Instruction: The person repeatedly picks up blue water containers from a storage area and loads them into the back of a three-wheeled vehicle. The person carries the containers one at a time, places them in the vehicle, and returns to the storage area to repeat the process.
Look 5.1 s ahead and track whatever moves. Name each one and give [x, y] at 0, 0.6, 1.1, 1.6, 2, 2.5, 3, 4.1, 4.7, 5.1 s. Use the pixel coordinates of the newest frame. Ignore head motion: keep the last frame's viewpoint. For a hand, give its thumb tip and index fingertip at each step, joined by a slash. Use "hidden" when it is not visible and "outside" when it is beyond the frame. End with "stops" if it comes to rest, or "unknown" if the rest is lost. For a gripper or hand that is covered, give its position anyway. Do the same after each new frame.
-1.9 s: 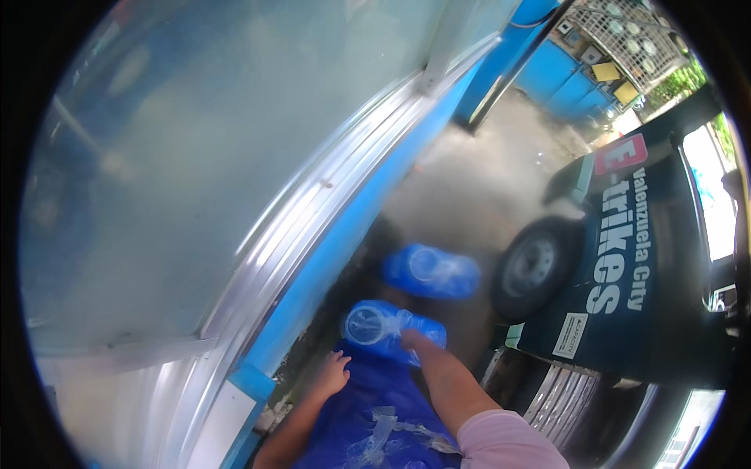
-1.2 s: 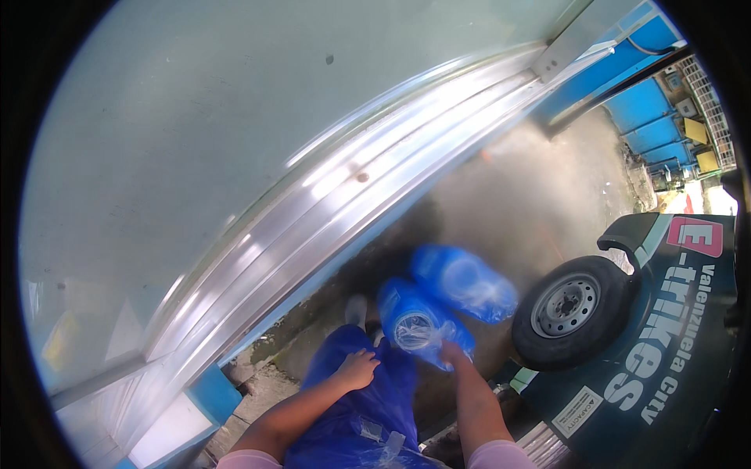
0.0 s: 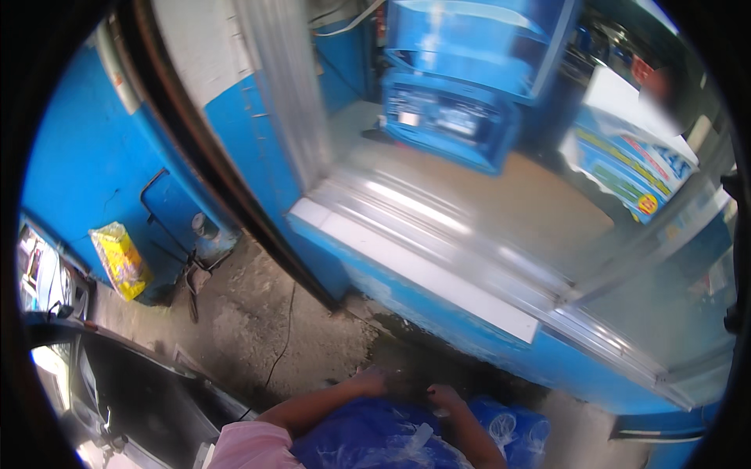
left hand: [385, 391]/[386, 375] [266, 361]/[259, 344] [216, 314]/[209, 304] [196, 239]/[195, 231] [206, 198]/[209, 193] [250, 143]/[256, 141] [314, 104]/[320, 105] [367, 67]/[367, 69] [384, 59]/[385, 60] [391, 60]/[390, 63]
right hand: [429, 396]/[429, 389] [301, 337]/[297, 330] [237, 275]/[235, 272] [231, 219]/[234, 217] [266, 217]/[269, 218] [301, 171]/[304, 172] [360, 139]/[361, 144] [394, 75]/[393, 76] [412, 72]/[412, 74] [410, 75]/[411, 76]

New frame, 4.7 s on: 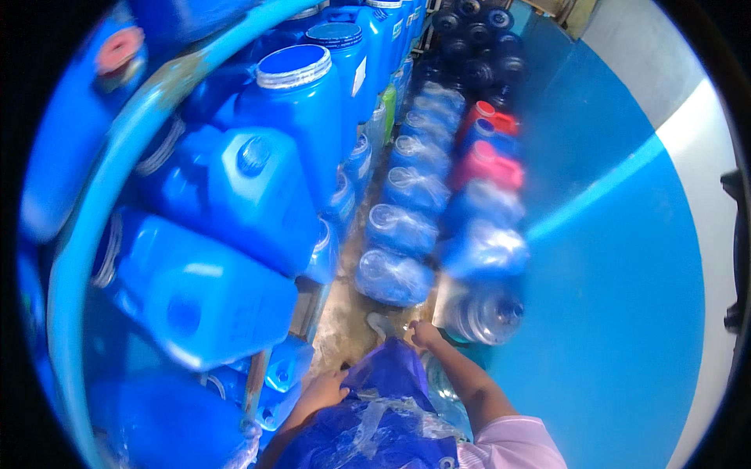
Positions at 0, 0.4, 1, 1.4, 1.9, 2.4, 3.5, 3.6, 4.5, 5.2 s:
blue water container in plastic wrap: [394, 278] [393, 282] [394, 295] [394, 294] [384, 316] [373, 333] [324, 461] [321, 466] outside outside
left hand: [347, 391]/[346, 372] [367, 375]/[360, 362] [367, 371]/[358, 362] [369, 378]/[361, 369] [370, 410]/[357, 402] [389, 451]/[374, 448] outside outside outside outside
right hand: [414, 332]/[412, 327] [393, 279]/[394, 279] [394, 298]/[401, 295] [394, 297]/[401, 293] [386, 328]/[385, 320] [393, 347]/[385, 338] [327, 467]/[320, 461] outside/[319, 468] outside outside

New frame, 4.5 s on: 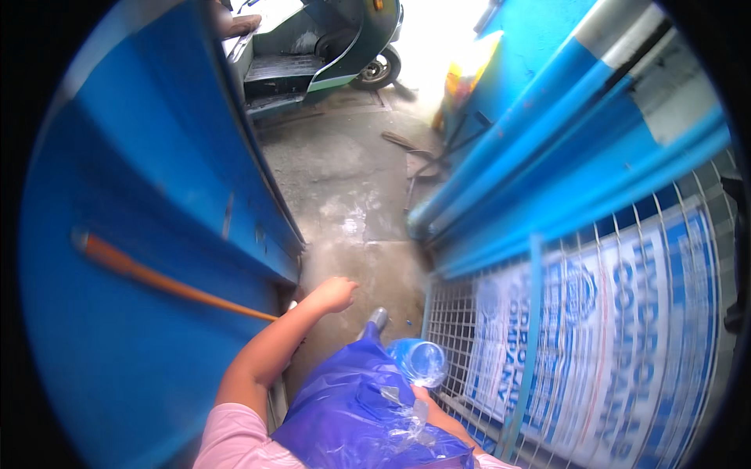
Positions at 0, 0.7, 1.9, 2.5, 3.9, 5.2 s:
blue water container in plastic wrap: [414, 363] [427, 255] [324, 133] [209, 146] [163, 177] [127, 160]
left hand: [350, 300]/[356, 287] [286, 181]/[284, 185] [210, 151]/[209, 152] [195, 160]/[187, 163] [165, 175]/[159, 186] [129, 157]/[128, 162]
right hand: [407, 378]/[408, 381] [420, 278]/[423, 285] [336, 132]/[340, 135] [223, 151]/[227, 150] [170, 176]/[172, 177] [129, 155]/[132, 155]

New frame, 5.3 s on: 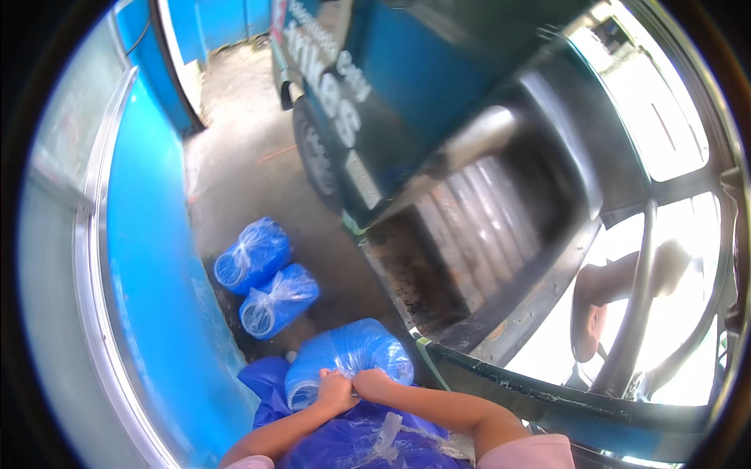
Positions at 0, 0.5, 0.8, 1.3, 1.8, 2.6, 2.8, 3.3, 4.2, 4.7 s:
blue water container in plastic wrap: [350, 362] [435, 288] [502, 263] [519, 262] [516, 258] [518, 257] [516, 266] [519, 259] [539, 194] [522, 120]
left hand: [356, 398]/[346, 393] [433, 325]/[426, 315] [513, 280]/[510, 272] [539, 277]/[530, 268] [532, 286]/[525, 283] [516, 295]/[511, 289] [518, 291]/[512, 282] [538, 270]/[529, 268] [553, 201]/[550, 204] [535, 125]/[530, 122]
right hand: [360, 392]/[363, 391] [430, 322]/[430, 321] [518, 272]/[518, 272] [535, 273]/[537, 272] [531, 279]/[534, 279] [537, 276]/[537, 269] [535, 282]/[535, 291] [518, 282]/[516, 292] [543, 201]/[542, 205] [529, 124]/[526, 124]

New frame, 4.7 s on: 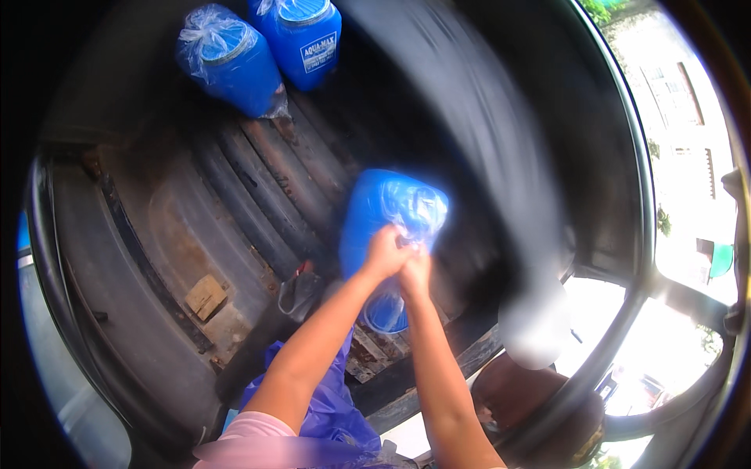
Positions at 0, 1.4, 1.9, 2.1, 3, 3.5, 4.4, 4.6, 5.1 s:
blue water container in plastic wrap: [392, 238] [384, 219] [384, 210] [363, 201] [209, 146] [217, 151] [208, 144] [192, 133] [163, 125]
left hand: [414, 248]/[409, 237] [401, 224]/[396, 231] [421, 221]/[407, 229] [381, 215]/[378, 223] [199, 123]/[202, 141] [211, 192]/[217, 201] [238, 204]/[248, 186] [215, 196]/[226, 181] [172, 168]/[173, 165]
right hand: [404, 246]/[403, 238] [383, 243]/[387, 251] [393, 247]/[399, 247] [369, 242]/[380, 243] [200, 151]/[216, 142] [204, 160]/[213, 145] [180, 135]/[187, 133] [162, 123]/[170, 122] [138, 115]/[152, 112]

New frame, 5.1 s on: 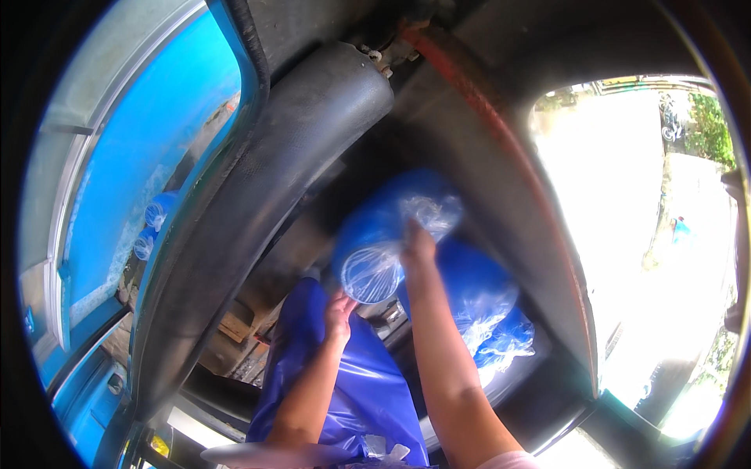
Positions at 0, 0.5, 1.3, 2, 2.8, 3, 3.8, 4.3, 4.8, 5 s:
left hand: [345, 296]/[348, 282] [353, 306]/[346, 281] [370, 326]/[354, 298] [359, 302]/[350, 275] [373, 439]/[371, 429] [347, 462]/[345, 454] outside outside [170, 458]/[164, 452] [164, 453]/[158, 447]
right hand: [411, 215]/[412, 218] [403, 213]/[412, 218] [430, 278]/[441, 268] [382, 353]/[386, 339] [385, 396]/[385, 389] [336, 411]/[335, 403] [286, 432]/[281, 424] [209, 401]/[199, 394] [133, 375]/[127, 363] [136, 379]/[130, 367]

